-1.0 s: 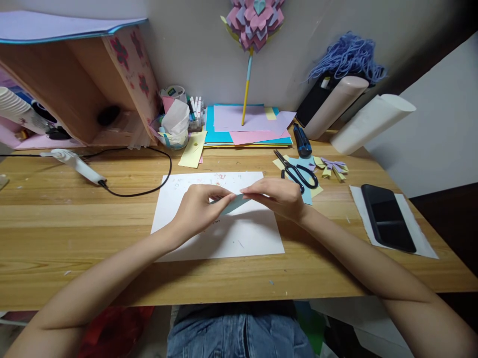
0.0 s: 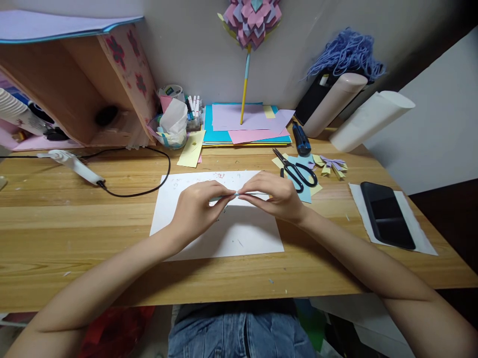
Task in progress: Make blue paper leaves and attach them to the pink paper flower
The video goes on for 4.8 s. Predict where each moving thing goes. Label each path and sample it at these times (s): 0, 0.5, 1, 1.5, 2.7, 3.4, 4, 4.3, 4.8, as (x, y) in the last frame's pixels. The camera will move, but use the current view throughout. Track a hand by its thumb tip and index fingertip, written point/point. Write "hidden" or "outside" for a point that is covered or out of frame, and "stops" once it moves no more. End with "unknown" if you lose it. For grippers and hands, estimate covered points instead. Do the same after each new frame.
light blue folded paper triangle: (237, 196) (233, 191) (229, 189) (229, 190) (225, 192) (234, 196) (235, 201) (235, 208) (235, 200)
left hand: (232, 198)/(236, 196) (224, 200)/(229, 202) (227, 201)/(223, 204) (224, 200)/(217, 203) (214, 206)/(216, 202) (224, 198)/(233, 196) (230, 199)/(230, 202) (231, 202)/(233, 197) (230, 200)/(230, 201)
right hand: (245, 197)/(240, 196) (243, 197)/(239, 200) (238, 198)/(238, 199) (239, 195)/(243, 196) (236, 202)/(234, 199) (237, 197)/(237, 194) (243, 198)/(238, 199) stops

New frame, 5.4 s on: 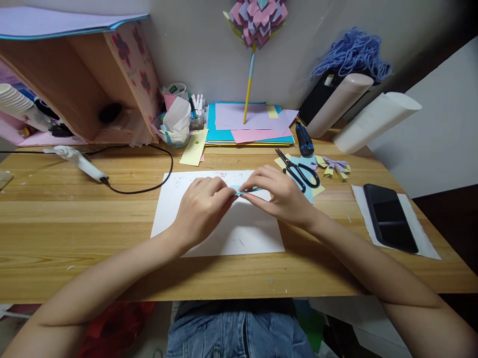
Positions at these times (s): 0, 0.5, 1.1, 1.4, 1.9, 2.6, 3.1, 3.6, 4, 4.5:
light blue folded paper triangle: (238, 192) (241, 188) (242, 203) (239, 215) (234, 213) (235, 212) (236, 210) (237, 211) (236, 213) (235, 215)
left hand: (234, 197)/(234, 195) (236, 202)/(238, 196) (240, 202)/(241, 206) (234, 207)/(235, 211) (226, 202)/(227, 204) (224, 217)/(226, 207) (216, 221)/(215, 218) (227, 200)/(222, 201) (231, 203)/(226, 204) (231, 204)/(230, 207)
right hand: (246, 194)/(241, 193) (252, 195)/(244, 195) (252, 200)/(248, 203) (244, 204)/(242, 208) (238, 200)/(235, 202) (247, 205)/(239, 203) (262, 202)/(254, 200) (263, 200)/(254, 198) (247, 202)/(242, 199) (247, 201)/(244, 202)

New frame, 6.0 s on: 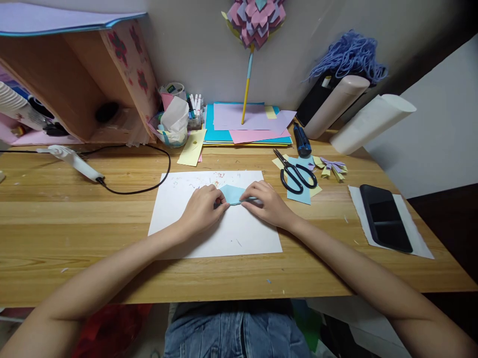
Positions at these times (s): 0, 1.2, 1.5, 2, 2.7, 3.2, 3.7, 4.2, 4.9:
light blue folded paper triangle: (232, 195) (233, 195) (233, 194) (228, 195) (222, 198) (222, 198) (232, 193) (232, 220) (235, 213)
left hand: (228, 204)/(224, 205) (225, 204)/(212, 207) (226, 204)/(211, 207) (226, 204)/(211, 207) (212, 208)/(204, 211) (200, 208)/(198, 202) (227, 203)/(225, 205) (232, 211)/(231, 217) (223, 207)/(223, 211)
right hand: (244, 203)/(243, 203) (253, 200)/(260, 202) (263, 199)/(272, 201) (237, 210)/(230, 209) (238, 211)/(230, 210) (239, 210)/(233, 209) (238, 204)/(234, 205) (245, 210)/(241, 213) (243, 205)/(236, 205)

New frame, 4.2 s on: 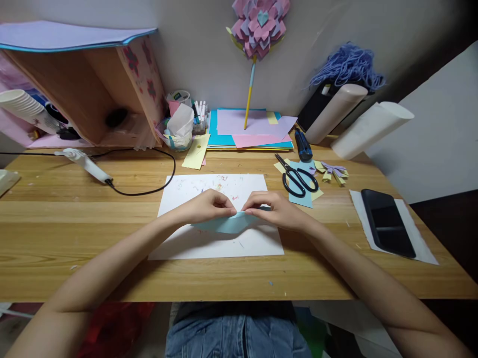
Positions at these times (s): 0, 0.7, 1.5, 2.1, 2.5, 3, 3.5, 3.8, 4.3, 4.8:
light blue folded paper triangle: (235, 222) (238, 215) (234, 216) (234, 216) (238, 215) (240, 212) (236, 215) (236, 214) (235, 193) (232, 194)
left hand: (235, 213)/(234, 218) (226, 209)/(226, 213) (218, 227)/(223, 211) (230, 204)/(221, 207) (232, 207)/(228, 209) (233, 207)/(229, 209) (228, 209)/(228, 207) (225, 211)/(226, 211) (222, 194)/(227, 194) (229, 201)/(231, 201)
right hand: (247, 212)/(244, 215) (246, 207)/(238, 207) (247, 209)/(240, 210) (248, 211)/(239, 209) (258, 211)/(246, 207) (276, 209)/(267, 205) (250, 206)/(247, 206) (251, 207)/(248, 209) (248, 194)/(243, 195) (241, 201)/(238, 200)

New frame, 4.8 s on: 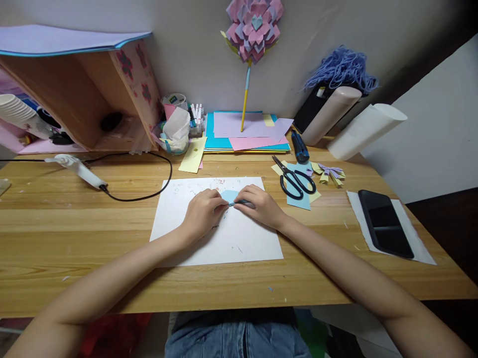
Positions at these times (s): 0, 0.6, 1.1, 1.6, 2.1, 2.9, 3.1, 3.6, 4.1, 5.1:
left hand: (227, 206)/(229, 206) (223, 206)/(220, 208) (224, 206)/(216, 207) (224, 205)/(216, 206) (223, 205)/(216, 206) (218, 207)/(212, 206) (212, 210)/(205, 206) (197, 214)/(193, 208) (227, 206)/(231, 201) (229, 203)/(230, 202)
right hand: (238, 205)/(236, 204) (235, 202)/(237, 204) (242, 200)/(251, 201) (255, 197)/(258, 197) (251, 199)/(256, 198) (259, 196)/(267, 197) (259, 196)/(268, 197) (259, 198)/(267, 198) (259, 196)/(266, 198) (243, 203)/(236, 201)

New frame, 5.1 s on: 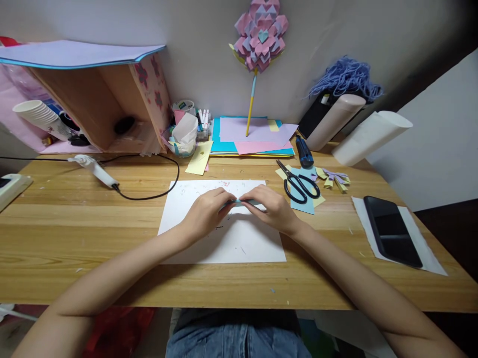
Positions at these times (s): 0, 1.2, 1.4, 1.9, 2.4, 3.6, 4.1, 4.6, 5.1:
light blue folded paper triangle: (238, 202) (237, 212) (236, 213) (233, 212) (233, 212) (234, 212) (236, 209) (238, 203) (236, 203)
left hand: (234, 204)/(235, 203) (223, 208)/(227, 210) (225, 210)/(225, 214) (220, 215)/(218, 217) (208, 218)/(209, 216) (222, 202)/(217, 202) (236, 207)/(234, 209) stops
right hand: (247, 204)/(240, 202) (242, 206)/(241, 209) (244, 206)/(243, 212) (244, 207)/(243, 211) (252, 208)/(249, 210) (241, 207)/(239, 205) (245, 209)/(238, 205) (245, 207)/(242, 209) (243, 208)/(242, 210)

